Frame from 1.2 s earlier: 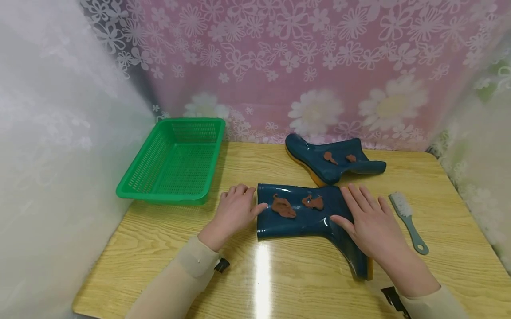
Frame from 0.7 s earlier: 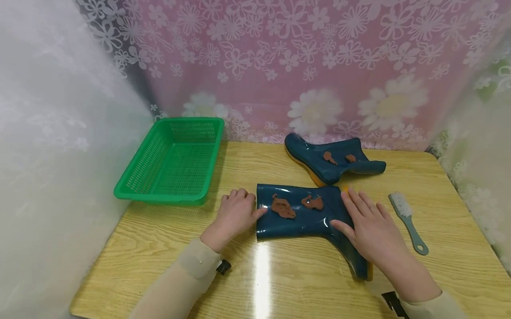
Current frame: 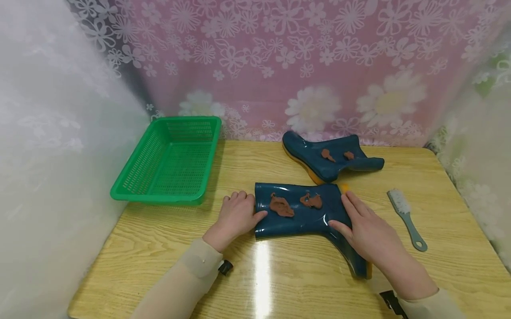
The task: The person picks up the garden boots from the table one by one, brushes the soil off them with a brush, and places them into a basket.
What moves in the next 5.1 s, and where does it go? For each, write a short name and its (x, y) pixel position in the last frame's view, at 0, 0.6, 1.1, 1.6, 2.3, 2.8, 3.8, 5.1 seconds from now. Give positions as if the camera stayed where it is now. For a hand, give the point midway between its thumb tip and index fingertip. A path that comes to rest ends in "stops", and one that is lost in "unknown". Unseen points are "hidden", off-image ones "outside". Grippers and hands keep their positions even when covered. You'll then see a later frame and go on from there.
dark blue rubber boot with yellow sole: (315, 215) (316, 215) (317, 216) (315, 210) (315, 210) (314, 210) (316, 206) (306, 198)
grey-blue scrubbing brush: (406, 218) (406, 218) (406, 218) (406, 218) (406, 218) (407, 216) (406, 215) (409, 202)
left hand: (265, 209) (264, 211) (264, 209) (263, 200) (265, 192) (269, 195) (273, 182) (277, 162)
right hand: (340, 210) (346, 209) (350, 208) (351, 207) (381, 200) (406, 209) (415, 223) (420, 212)

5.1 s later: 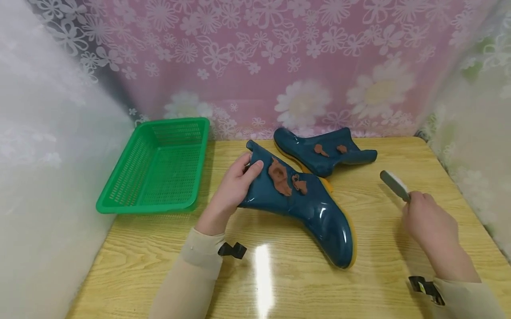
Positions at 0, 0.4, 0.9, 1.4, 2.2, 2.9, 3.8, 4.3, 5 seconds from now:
dark blue rubber boot with yellow sole: (301, 198) (294, 197) (294, 196) (293, 197) stops
grey-blue scrubbing brush: (404, 194) (382, 180) (340, 173) (312, 187) (325, 185) (315, 190) (334, 175) (314, 192) (324, 180)
left hand: (269, 163) (261, 163) (260, 163) stops
right hand: (415, 204) (386, 185) (346, 177) (320, 191) (329, 190) (321, 193) (338, 181) (321, 195) (331, 183)

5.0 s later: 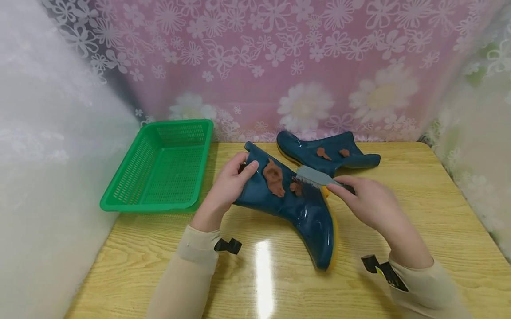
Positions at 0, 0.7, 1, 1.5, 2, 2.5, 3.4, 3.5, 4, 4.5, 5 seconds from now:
grey-blue scrubbing brush: (326, 181) (324, 184) (334, 171) (316, 191) (326, 175) (320, 193) (340, 188) (345, 185) (320, 193) (325, 193) (313, 201)
right hand: (333, 184) (333, 186) (340, 176) (324, 196) (332, 179) (327, 198) (345, 192) (351, 189) (327, 197) (330, 200) (321, 204)

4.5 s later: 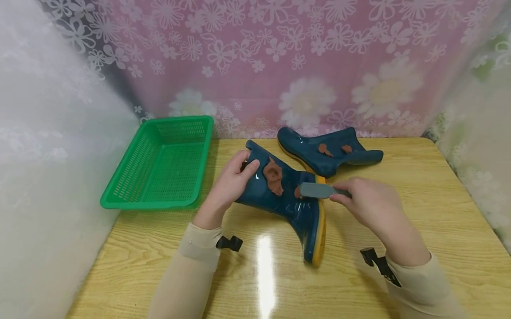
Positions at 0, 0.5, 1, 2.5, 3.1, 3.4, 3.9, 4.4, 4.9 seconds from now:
grey-blue scrubbing brush: (327, 191) (315, 199) (325, 172) (301, 163) (314, 171) (327, 174) (302, 186) (324, 189) (353, 169)
right hand: (332, 198) (323, 202) (333, 177) (312, 165) (322, 174) (336, 176) (314, 188) (330, 194) (364, 171)

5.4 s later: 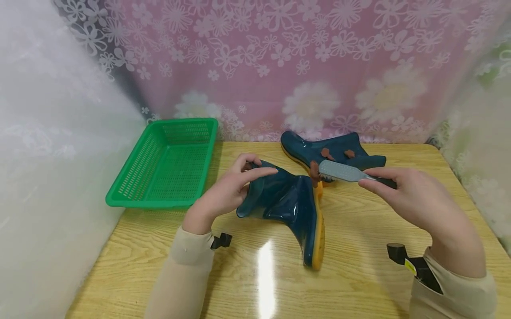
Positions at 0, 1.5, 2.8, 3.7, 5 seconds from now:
dark blue rubber boot with yellow sole: (287, 200) (261, 177) (282, 187) stops
grey-blue scrubbing brush: (357, 175) (383, 172) (338, 172) (327, 187) (330, 186)
left hand: (265, 175) (261, 134) (257, 156) (261, 162) (257, 163)
right hand: (366, 177) (394, 173) (349, 175) (334, 190) (336, 190)

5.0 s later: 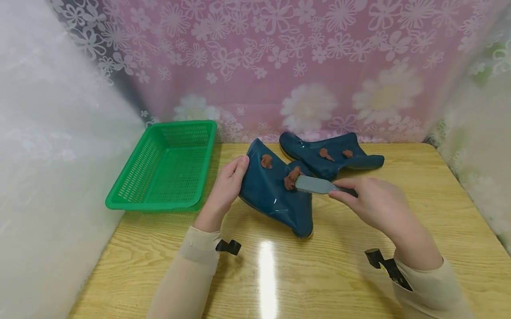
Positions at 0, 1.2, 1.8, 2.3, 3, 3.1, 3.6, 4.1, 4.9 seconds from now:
grey-blue scrubbing brush: (327, 187) (363, 214) (349, 176) (305, 160) (298, 170) (303, 170) (323, 167) (342, 188) (373, 204)
left hand: (254, 165) (254, 164) (255, 164) (256, 163) (261, 160) (261, 159) (260, 158) (257, 159) (250, 155)
right hand: (334, 191) (374, 221) (359, 178) (316, 165) (307, 173) (312, 173) (333, 173) (348, 193) (382, 209)

